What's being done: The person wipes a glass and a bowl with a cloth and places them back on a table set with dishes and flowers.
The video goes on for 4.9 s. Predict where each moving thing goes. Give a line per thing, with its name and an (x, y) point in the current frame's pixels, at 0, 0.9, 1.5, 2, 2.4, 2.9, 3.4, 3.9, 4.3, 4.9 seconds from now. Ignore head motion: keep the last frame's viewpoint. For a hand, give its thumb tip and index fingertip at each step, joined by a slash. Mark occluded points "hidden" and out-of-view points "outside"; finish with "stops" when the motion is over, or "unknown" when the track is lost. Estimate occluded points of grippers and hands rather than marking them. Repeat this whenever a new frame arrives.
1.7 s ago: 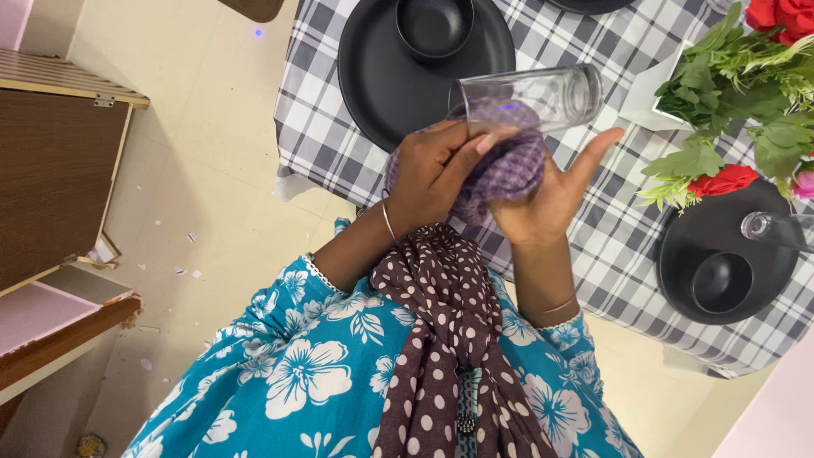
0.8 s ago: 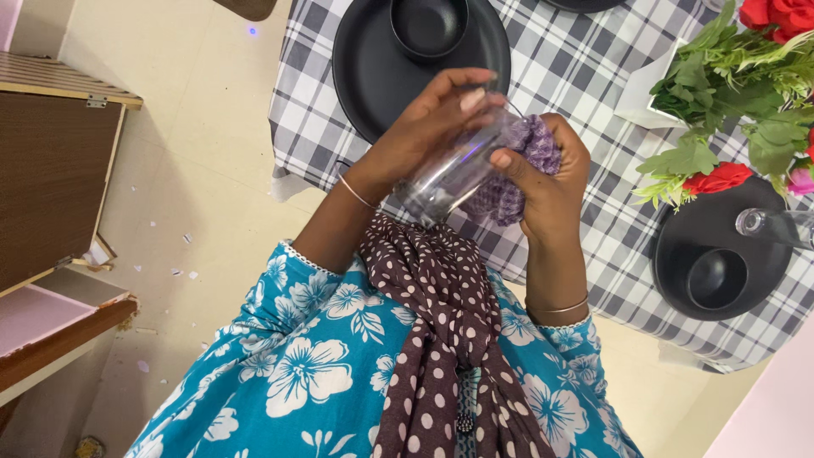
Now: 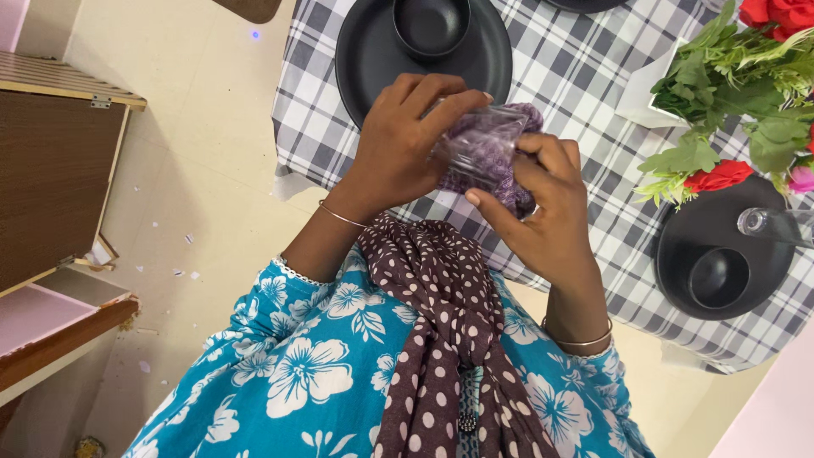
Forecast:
clear drinking glass: (468, 142) (461, 125) (477, 116) (439, 116) (434, 115) (441, 109) (438, 113) (448, 109) stops
purple checked cloth: (493, 155) (482, 166) (491, 177) (460, 185) (451, 174) (470, 156) (460, 181) (459, 196) (469, 172) (447, 165)
left hand: (442, 138)/(482, 94) (440, 75)/(446, 65) (450, 103)/(472, 39) (399, 100)/(434, 56) (403, 94)/(439, 52) (410, 70)/(432, 43) (409, 75)/(428, 47) (452, 107)/(470, 60) (408, 69)/(435, 58) (436, 95)/(454, 55)
right hand: (470, 195)/(494, 170) (448, 183)/(466, 173) (480, 187)/(492, 163) (450, 209)/(455, 183) (433, 211)/(447, 174) (456, 194)/(469, 161) (442, 184)/(446, 158) (485, 172)/(458, 141) (447, 177)/(470, 153) (430, 198)/(450, 121)

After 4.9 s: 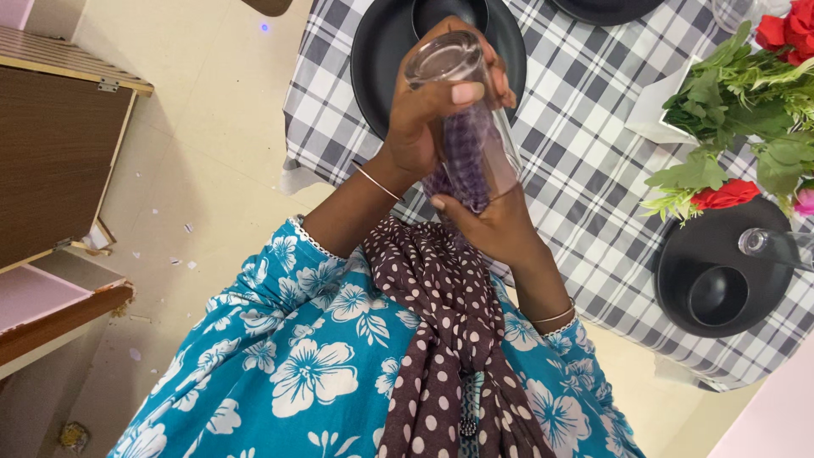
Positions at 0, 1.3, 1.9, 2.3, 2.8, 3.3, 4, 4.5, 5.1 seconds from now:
clear drinking glass: (467, 117) (436, 134) (435, 128) (429, 120) (430, 111) (448, 122) (439, 124) (460, 131) (476, 131)
purple checked cloth: (463, 168) (453, 206) (443, 167) (459, 194) (471, 197) (449, 155) (465, 201) (474, 208) (505, 150)
left hand: (462, 97)/(482, 59) (414, 104)/(447, 77) (407, 89)/(431, 62) (401, 93)/(424, 58) (399, 89)/(426, 51) (422, 67)/(447, 55) (428, 113)/(444, 77) (459, 159)/(471, 90) (525, 150)/(485, 85)
right hand: (443, 200)/(468, 124) (454, 231)/(451, 165) (436, 188)/(434, 156) (443, 206)/(457, 165) (519, 198)/(482, 154) (430, 192)/(440, 141) (503, 186)/(468, 144) (511, 182)/(491, 150) (498, 199)/(514, 143)

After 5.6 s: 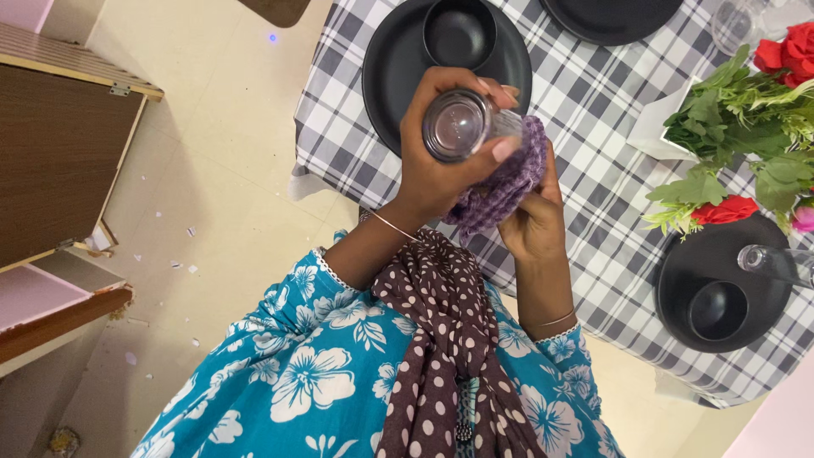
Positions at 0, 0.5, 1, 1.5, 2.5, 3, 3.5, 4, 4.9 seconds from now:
clear drinking glass: (476, 130) (481, 148) (477, 149) (468, 133) (478, 143) (477, 138) (483, 153) (483, 166) (482, 155)
purple checked cloth: (502, 184) (530, 169) (477, 206) (518, 178) (474, 191) (497, 174) (537, 174) (457, 213) (477, 198)
left hand: (511, 148)/(483, 95) (445, 78)/(470, 83) (463, 130)/(490, 95) (435, 73)/(453, 68) (465, 117)/(487, 92) (478, 107)/(496, 85) (483, 91)/(502, 91) (484, 167)/(517, 126) (492, 153)/(510, 109)
right hand: (504, 191)/(532, 127) (505, 164)/(534, 156) (491, 190)/(483, 160) (526, 177)/(544, 132) (489, 160)/(486, 126) (487, 170)/(505, 147) (495, 179)/(533, 165) (471, 178)/(466, 144) (481, 175)/(482, 143)

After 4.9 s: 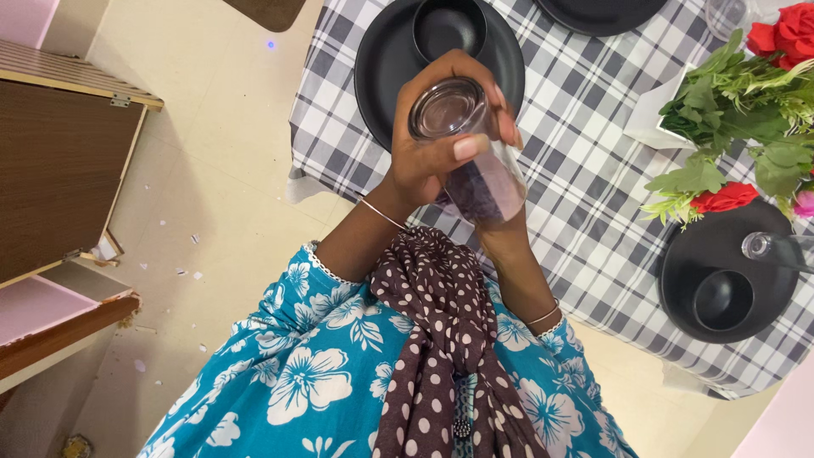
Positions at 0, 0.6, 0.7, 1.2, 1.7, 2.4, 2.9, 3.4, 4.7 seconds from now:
clear drinking glass: (468, 149) (478, 166) (470, 159) (459, 160) (465, 155) (474, 142) (477, 140) (481, 142) (479, 147)
purple checked cloth: (471, 193) (481, 206) (472, 199) (463, 206) (501, 178) (476, 186) (472, 207) (466, 210) (488, 176)
left hand: (476, 147)/(495, 101) (489, 162)/(499, 124) (479, 155)/(489, 113) (458, 152)/(476, 115) (455, 129)/(474, 103) (472, 127)/(487, 94) (486, 122)/(494, 85) (494, 132)/(500, 95) (485, 115)/(496, 99)
right hand: (473, 171)/(474, 138) (486, 164)/(494, 125) (467, 171)/(473, 133) (453, 189)/(458, 152) (489, 198)/(512, 172) (467, 172)/(474, 144) (503, 169)/(474, 145) (492, 156)/(475, 130) (494, 158)/(505, 140)

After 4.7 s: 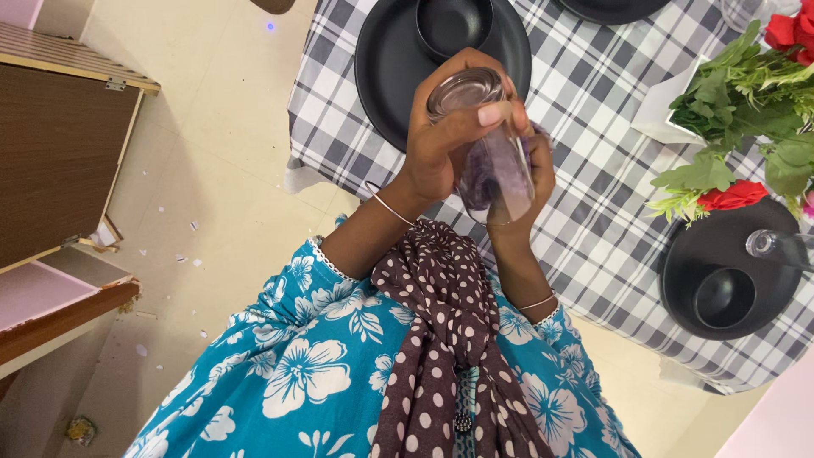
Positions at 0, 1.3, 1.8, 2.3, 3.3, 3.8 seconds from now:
clear drinking glass: (481, 144) (466, 122) (486, 105) (532, 175) (544, 177) (551, 167)
purple checked cloth: (490, 172) (483, 165) (534, 152) (496, 125) (499, 154) (526, 140)
left hand: (488, 111)/(500, 93) (447, 80)/(472, 63) (537, 125)/(504, 67) (577, 210)/(568, 141) (504, 147)/(490, 158) (520, 156)/(487, 143)
right hand: (497, 153)/(509, 134) (489, 156)/(498, 132) (574, 147)/(546, 113) (550, 145)/(530, 111) (529, 141)/(498, 138) (548, 129)/(526, 117)

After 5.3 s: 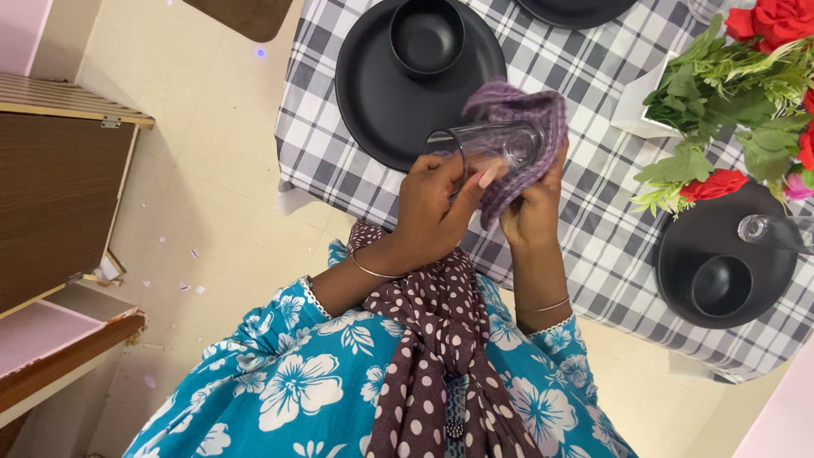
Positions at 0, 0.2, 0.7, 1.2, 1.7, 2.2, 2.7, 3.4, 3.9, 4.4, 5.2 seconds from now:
clear drinking glass: (483, 153) (490, 157) (492, 227) (483, 227) (440, 141) (417, 122) (418, 127) (445, 149) (445, 149) hidden hidden
purple checked cloth: (521, 142) (510, 164) (478, 188) (503, 193) (475, 210) (515, 247) (513, 249) (711, 420) outside (794, 294) outside
small black bowl: (721, 285) (721, 285) (721, 285) (721, 285) (721, 285) (721, 285) (721, 285) (721, 285) (722, 287) (725, 287) (683, 397)
left hand: (482, 180)/(489, 170) (483, 178)/(483, 170) (522, 203)/(469, 209) (512, 177)/(485, 211) (448, 141)/(436, 150) (421, 148)/(419, 146) (433, 154)/(430, 133) (589, 345)/(599, 321) (704, 321)/(719, 311) (741, 325)/(740, 318) (706, 410)/(690, 403)
right hand: (510, 172)/(544, 129) (550, 175)/(523, 156) (517, 211)/(494, 167) (502, 194)/(502, 171) (498, 220)/(515, 206) (535, 290)/(564, 305) (540, 297)/(564, 293) (766, 457)/(762, 431) (781, 329)/(813, 311) (779, 304)/(771, 293) outside

